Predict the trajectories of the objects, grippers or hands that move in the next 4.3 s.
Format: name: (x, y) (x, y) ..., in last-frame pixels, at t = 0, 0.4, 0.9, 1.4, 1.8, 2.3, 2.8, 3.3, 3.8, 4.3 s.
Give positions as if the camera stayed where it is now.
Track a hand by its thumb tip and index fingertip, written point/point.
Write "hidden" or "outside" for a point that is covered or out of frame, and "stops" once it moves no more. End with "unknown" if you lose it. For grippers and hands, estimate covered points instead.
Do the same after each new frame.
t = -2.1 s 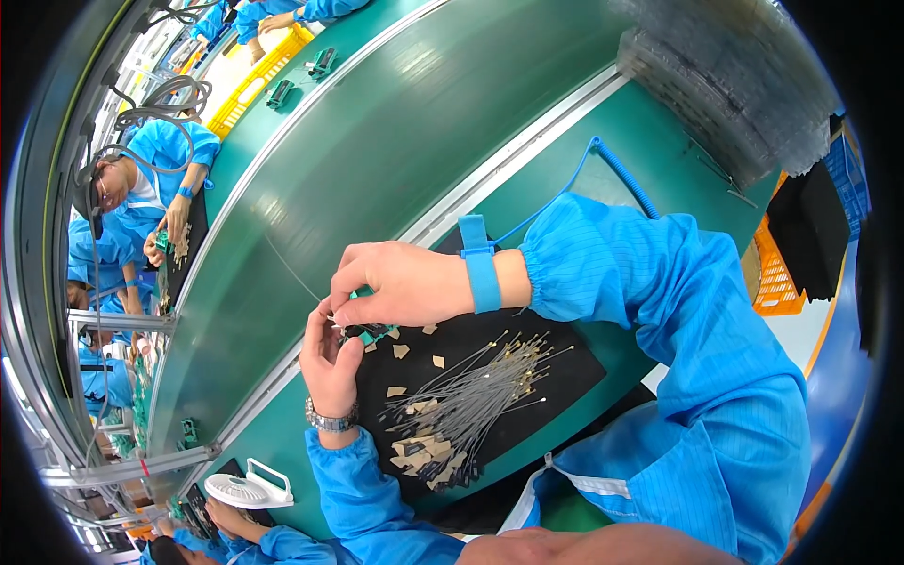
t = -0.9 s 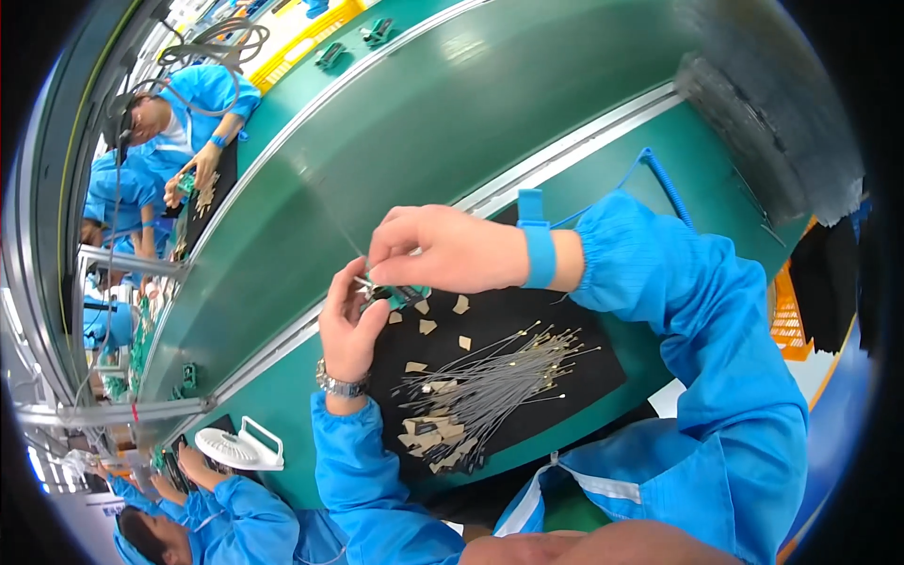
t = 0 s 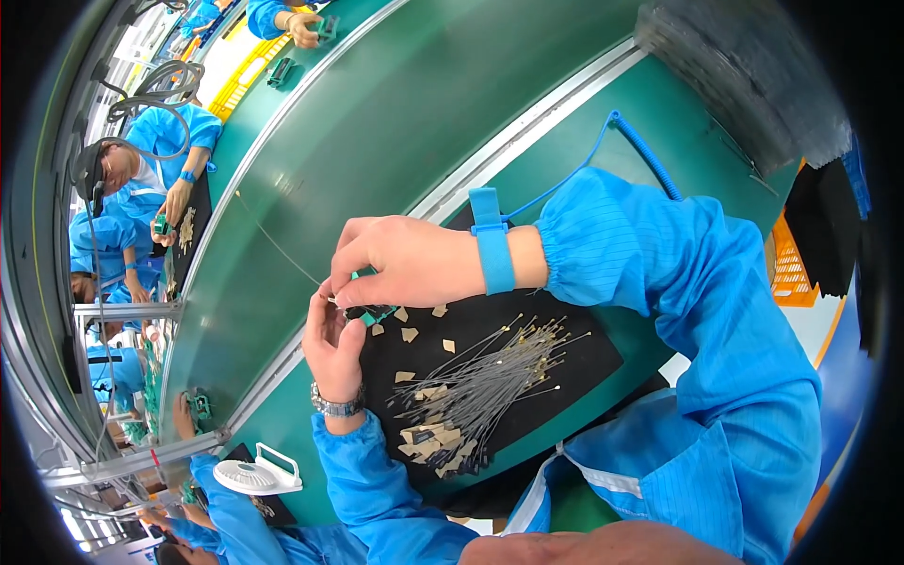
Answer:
green plastic housing: (364, 299) (371, 298) (376, 297) (358, 294) (349, 303) (350, 123) (339, 87) (329, 51) stops
thin gray antenna cable: (281, 251) (280, 251) (282, 252) (287, 266) (282, 271) hidden hidden hidden hidden hidden
thin gray antenna cable: hidden hidden hidden hidden hidden hidden hidden (466, 352) (440, 390) (423, 440)
left hand: (358, 319)/(332, 279) (353, 318)/(336, 278) (354, 318)/(337, 280) (341, 325)/(319, 278) (346, 324)/(310, 273) (323, 311)/(295, 293) (318, 348)/(304, 336) (393, 363)/(395, 355) (373, 432)/(372, 430) (323, 477)/(314, 488)
right hand: (346, 305)/(346, 295) (345, 303)/(346, 295) (344, 303)/(346, 294) (351, 305)/(331, 285) (368, 307)/(336, 268) (370, 134)/(359, 100) (363, 71)/(356, 42) (385, 282)/(371, 268) (462, 362)/(439, 345) (457, 347)/(422, 363)

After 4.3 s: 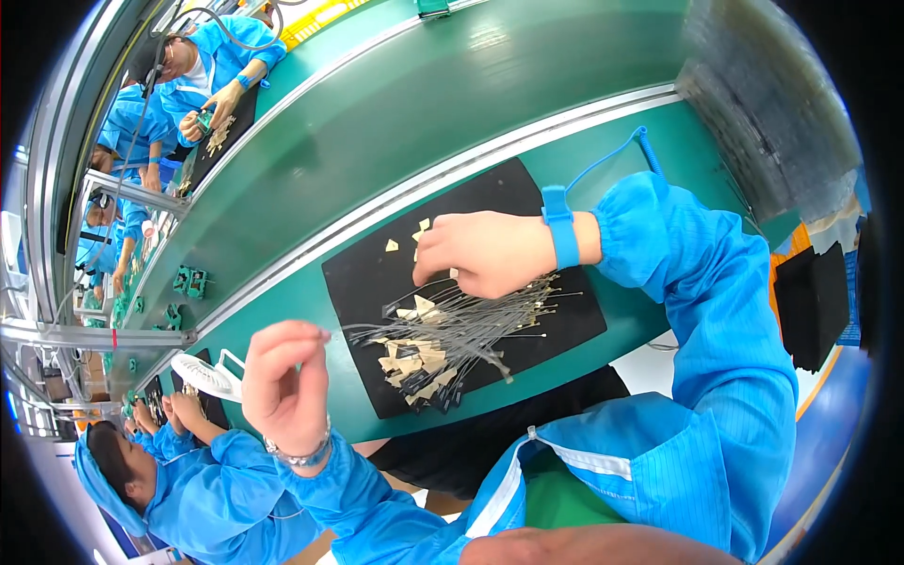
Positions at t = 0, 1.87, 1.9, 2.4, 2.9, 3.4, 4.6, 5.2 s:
thin gray antenna cable: (417, 333) (394, 156) (391, 156) (412, 159) (405, 169) (411, 157) (371, 231) (375, 231)
left hand: (302, 352)/(294, 352) (410, 245)/(396, 226) (406, 241)/(393, 224) (405, 246)/(401, 232) (411, 250)/(406, 245) (409, 245)/(405, 234) (409, 251)/(410, 243) (409, 252)/(411, 245)
right hand: (461, 273)/(425, 281) (407, 205)/(414, 215) (407, 206)/(414, 216) (413, 225)/(416, 236) (414, 230)/(416, 229) (413, 223)/(417, 222) (423, 241)/(423, 234) (425, 240)/(423, 233)

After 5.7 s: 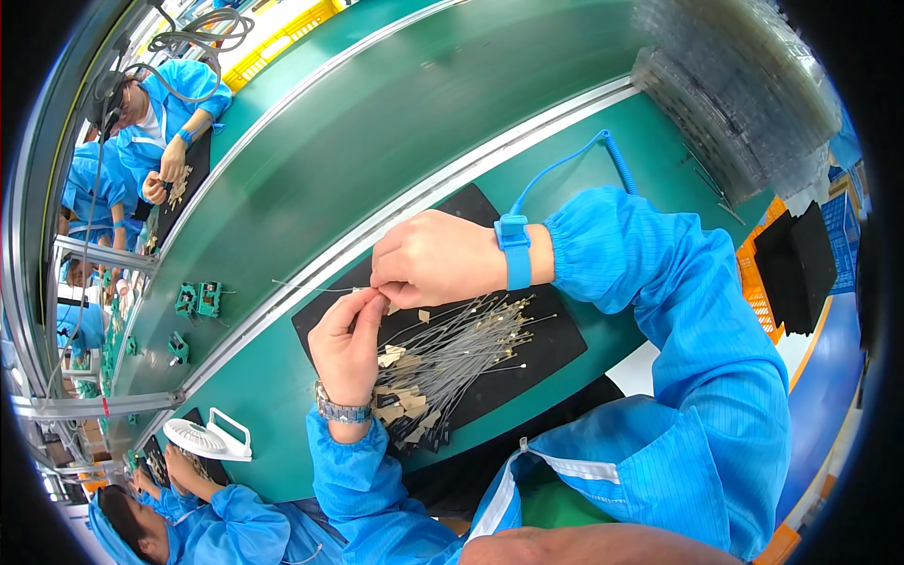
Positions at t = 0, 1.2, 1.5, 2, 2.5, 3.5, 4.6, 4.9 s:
green plastic housing: (210, 298) (210, 298) (210, 298) (210, 298) (199, 249) (318, 257) (377, 248) (388, 244)
thin gray antenna cable: (331, 290) (354, 267) (363, 205) (378, 191) (380, 173) (343, 197) (307, 201) (303, 202)
left hand: (378, 302)/(377, 295) (357, 307)/(350, 297) (346, 296)/(354, 283) (243, 293)/(203, 284) (226, 277)/(227, 269) (312, 300)/(302, 252) (382, 304)/(317, 241) (383, 305)/(314, 239)
right hand: (394, 291)/(393, 284) (380, 280)/(369, 286) (362, 252)/(351, 265) (384, 233)/(384, 238) (385, 218)/(384, 225) (352, 244)/(344, 268) (353, 272)/(351, 272) (354, 276)/(353, 273)

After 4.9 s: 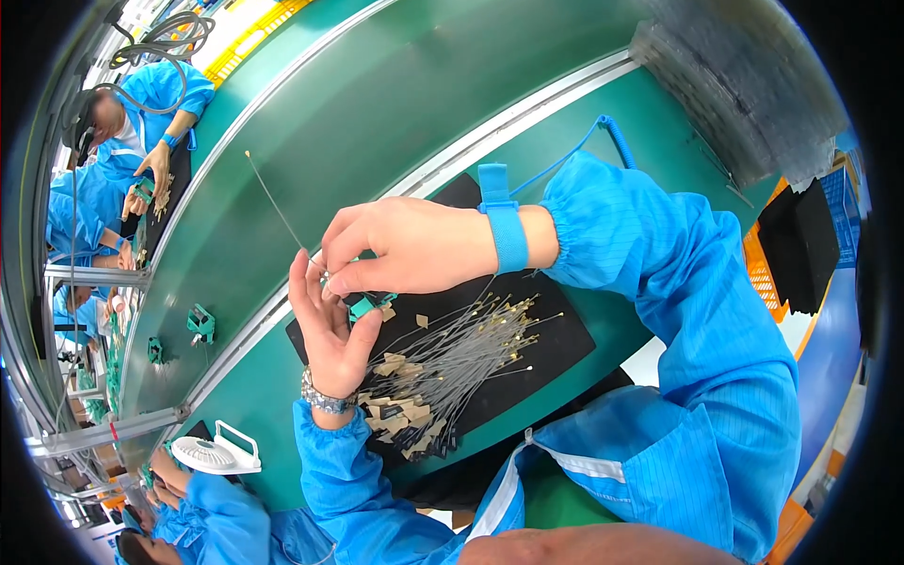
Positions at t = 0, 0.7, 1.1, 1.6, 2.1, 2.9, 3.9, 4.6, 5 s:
green plastic housing: (364, 292) (368, 288) (378, 283) (384, 269) (399, 263) (385, 56) (443, 31) stops
thin gray antenna cable: (280, 212) (286, 212) (286, 207) (277, 228) (283, 230) (367, 67) hidden hidden hidden
left hand: (377, 313)/(297, 249) (375, 313)/(287, 249) (373, 316)/(284, 248) (372, 323)/(278, 255) (374, 321)/(277, 255) (237, 301)/(195, 283) (340, 380)/(334, 361) (322, 375)/(327, 360) (351, 415)/(351, 404)
right hand: (341, 291)/(340, 285) (338, 288)/(337, 285) (337, 286)/(337, 280) (364, 288)/(332, 270) (363, 291)/(342, 277) (392, 68)/(407, 43) (362, 342)/(363, 336) (386, 349)/(390, 341) (386, 343)/(372, 350)

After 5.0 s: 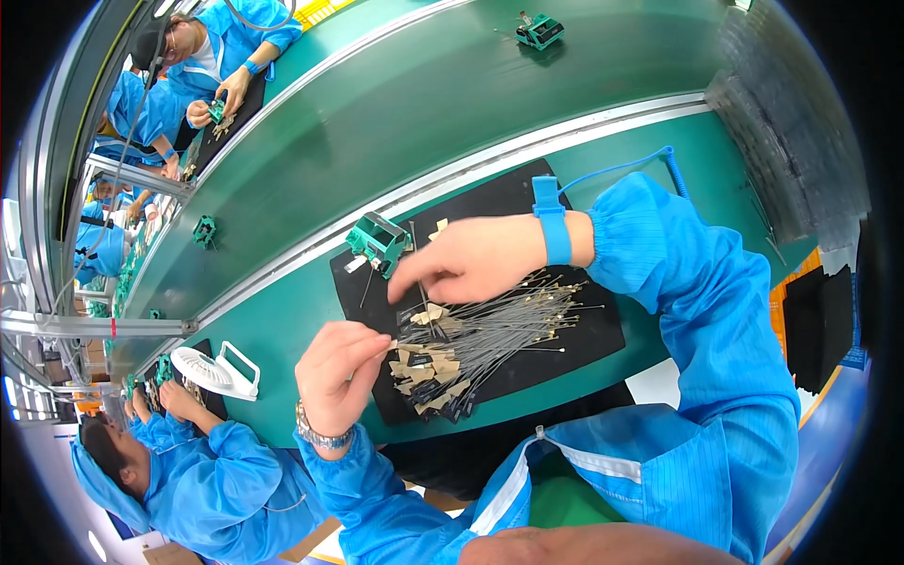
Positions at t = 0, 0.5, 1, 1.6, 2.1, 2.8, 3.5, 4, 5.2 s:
thin gray antenna cable: (459, 339) (433, 306) (403, 267) (372, 200) (395, 206) (402, 175) (408, 238) (394, 172) (406, 160)
tan adhesive backing paper: hidden hidden (410, 319) (424, 296) (423, 282) (424, 254) (410, 258) (401, 260) hidden
left hand: (379, 354)/(385, 340) (302, 393)/(295, 378) (401, 335)/(388, 308) (417, 307)/(412, 300) (416, 294)/(415, 290) (410, 280)/(410, 261) (419, 275)/(416, 265) (402, 274)/(390, 258) (379, 284)/(329, 223)
right hand: (435, 291)/(418, 295) (457, 263)/(446, 256) (409, 303)/(411, 310) (424, 289)/(428, 293) (425, 274)/(432, 282) (425, 244)/(429, 257) (439, 266)/(437, 257) (433, 242)/(413, 237) (431, 208)/(429, 208)

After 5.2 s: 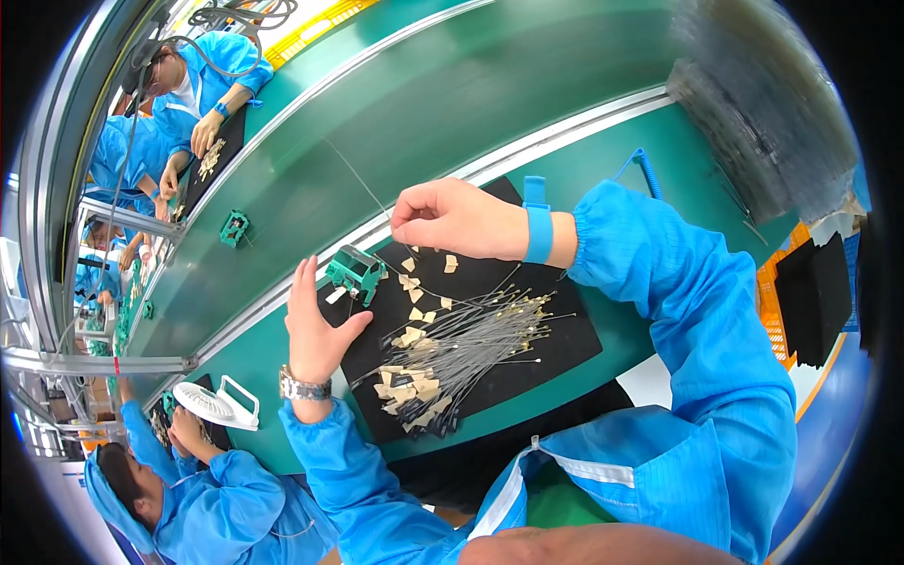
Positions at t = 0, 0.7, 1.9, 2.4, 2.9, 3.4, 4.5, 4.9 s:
green plastic housing: (355, 273) (373, 284) (377, 287) (381, 283) (371, 268) (455, 66) (486, 54) (486, 54)
thin gray antenna cable: (370, 194) (318, 222) (309, 219) (310, 220) (321, 190) hidden hidden hidden
thin gray antenna cable: (424, 290) (424, 290) (424, 290) (424, 290) (424, 290) (424, 290) (344, 268) (357, 222)
left hand: (361, 312)/(309, 258) (375, 317)/(343, 263) (367, 310)/(347, 267) (366, 310)/(345, 267) (361, 304)/(327, 256) (348, 295)/(328, 268) (368, 279)/(366, 269) (392, 289)/(377, 270)
right hand: (397, 237)/(397, 237) (365, 284)/(364, 276) (360, 287)/(357, 278) (364, 288)/(354, 278) (394, 275)/(356, 239) (450, 75)/(470, 51) (406, 286)/(412, 294) (391, 265)/(390, 276)

